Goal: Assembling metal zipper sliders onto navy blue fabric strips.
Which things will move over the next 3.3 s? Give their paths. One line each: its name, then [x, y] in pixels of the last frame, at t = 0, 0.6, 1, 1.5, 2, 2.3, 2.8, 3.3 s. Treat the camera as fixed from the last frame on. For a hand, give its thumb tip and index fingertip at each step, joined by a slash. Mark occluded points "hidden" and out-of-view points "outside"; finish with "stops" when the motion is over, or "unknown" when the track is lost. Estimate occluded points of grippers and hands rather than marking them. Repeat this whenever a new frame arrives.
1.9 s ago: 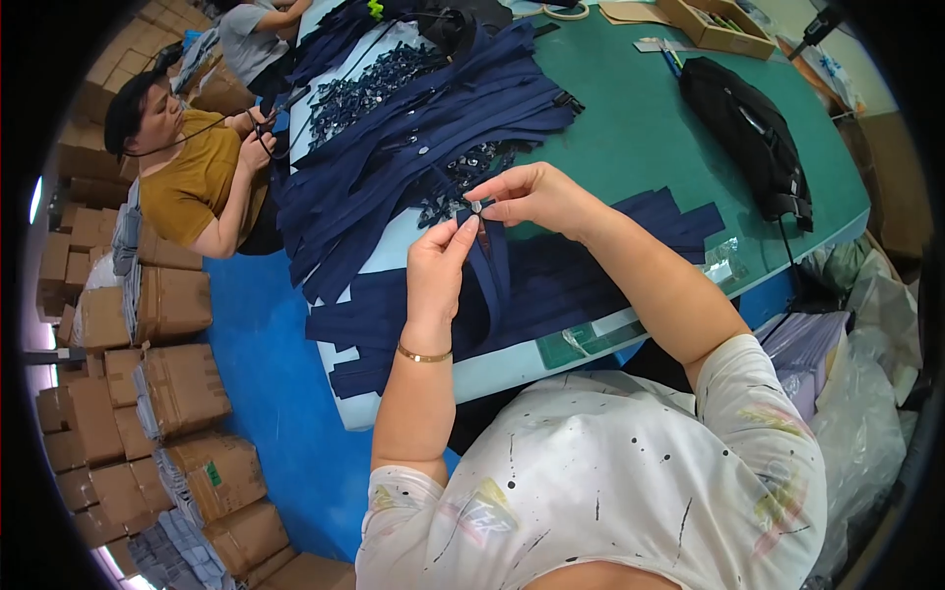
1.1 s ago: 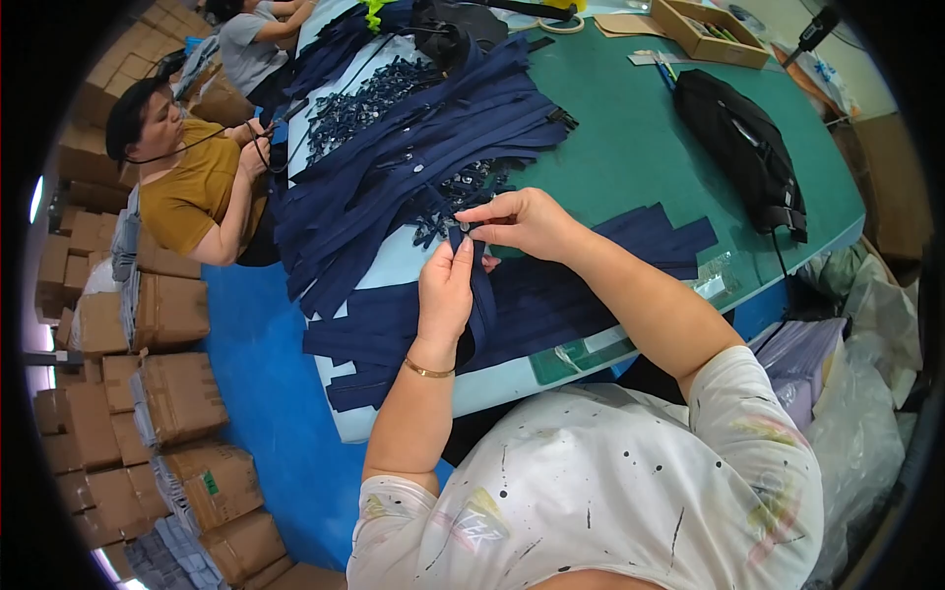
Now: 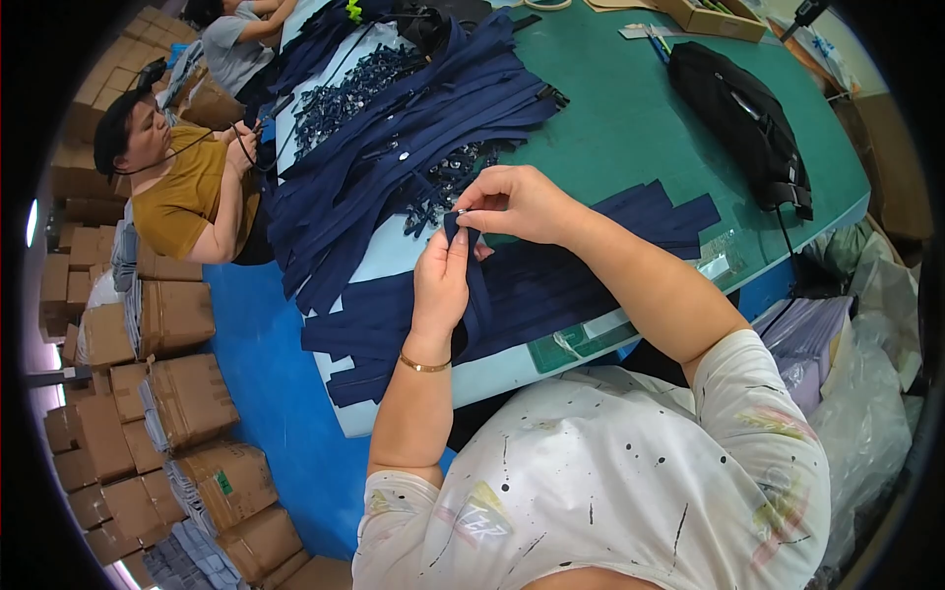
navy blue zipper strip: [478, 292] [475, 297] [478, 293] [467, 282] [397, 189] [387, 151] [396, 128] [410, 147]
metal zipper slider: [462, 214] [460, 221] [468, 223] [422, 217] [380, 212] hidden hidden hidden
left hand: [459, 230]/[478, 229] [460, 233]/[477, 235] [470, 233]/[483, 234] [466, 228]/[470, 231] [375, 229]/[373, 227] [333, 199]/[316, 183] [406, 139]/[397, 124] [399, 158]/[411, 166]
right hand: [468, 221]/[465, 211] [465, 229]/[467, 220] [468, 211]/[455, 186] [467, 207]/[458, 174] [487, 95]/[505, 79] [524, 66]/[536, 51] [494, 21]/outside [524, 36]/[526, 9]

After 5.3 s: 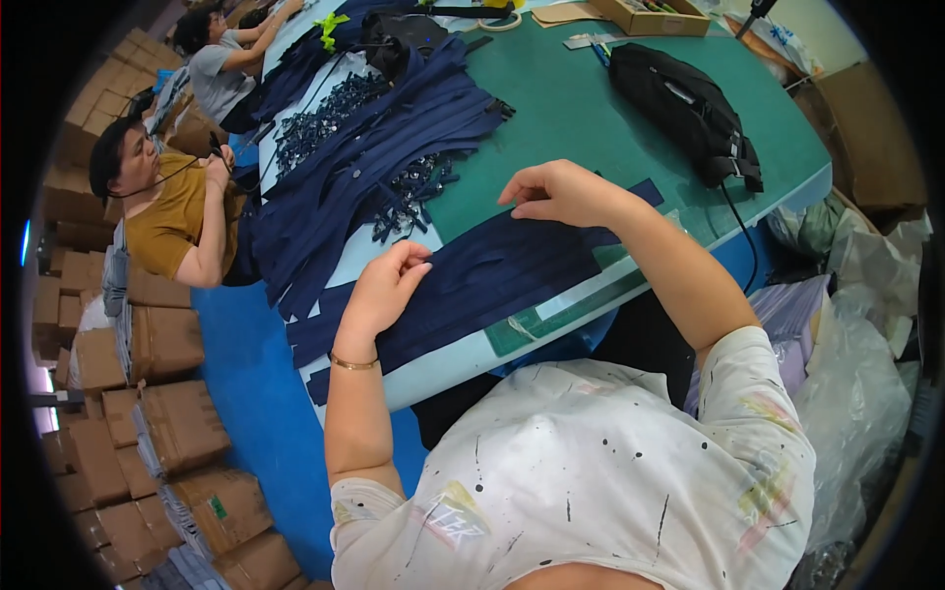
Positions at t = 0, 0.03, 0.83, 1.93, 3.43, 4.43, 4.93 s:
navy blue zipper strip: [470, 242] [470, 242] [455, 218] [433, 210] [443, 230] [429, 229] [390, 224]
metal zipper slider: hidden hidden hidden hidden [431, 200] [412, 200] [348, 205]
left hand: [428, 264]/[423, 256] [431, 263]/[426, 251] [455, 226]/[450, 213] [405, 192]/[414, 190] [429, 216]/[431, 211] [409, 213]/[408, 204] [352, 214]/[338, 200]
right hand: [515, 210]/[507, 200] [516, 212]/[508, 202] [483, 220]/[478, 210] [457, 188]/[457, 182] [437, 194]/[432, 191] [420, 197]/[415, 189] [424, 198]/[430, 192]

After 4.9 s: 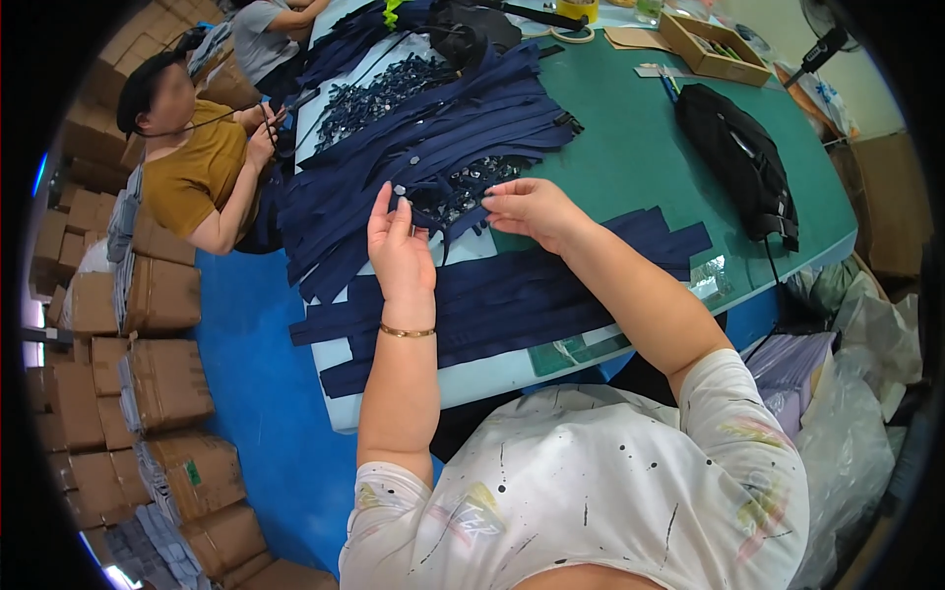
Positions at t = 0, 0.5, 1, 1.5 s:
navy blue zipper strip: [440, 218] [485, 236] [493, 239] [497, 241]
metal zipper slider: [400, 190] [451, 191] [465, 199] [470, 204]
left hand: [404, 200]/[388, 182] [445, 203]/[445, 179] [457, 213]/[460, 187] [464, 217]/[466, 194]
right hand: [483, 199]/[488, 193] [471, 196]/[470, 200] [480, 206]/[481, 205] [481, 210]/[485, 208]

